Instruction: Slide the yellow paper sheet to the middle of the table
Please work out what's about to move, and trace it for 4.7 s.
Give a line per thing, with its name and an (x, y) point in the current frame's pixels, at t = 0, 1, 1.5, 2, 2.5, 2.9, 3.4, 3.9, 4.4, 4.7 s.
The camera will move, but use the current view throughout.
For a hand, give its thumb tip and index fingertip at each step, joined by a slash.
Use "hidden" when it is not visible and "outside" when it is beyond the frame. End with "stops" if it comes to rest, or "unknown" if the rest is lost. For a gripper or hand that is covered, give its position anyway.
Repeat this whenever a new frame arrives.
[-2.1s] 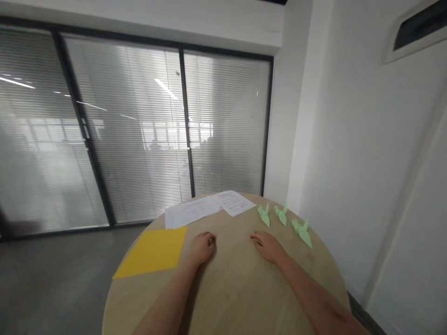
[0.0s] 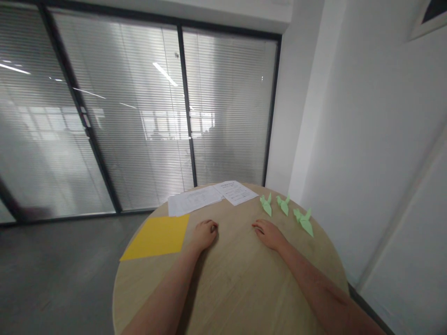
yellow paper sheet: (159, 236) (158, 236) (223, 249) (227, 252) stops
left hand: (219, 230)/(217, 227) (192, 231)/(186, 228) (240, 245)/(239, 244) (202, 233)/(198, 229) (204, 231)/(200, 227) stops

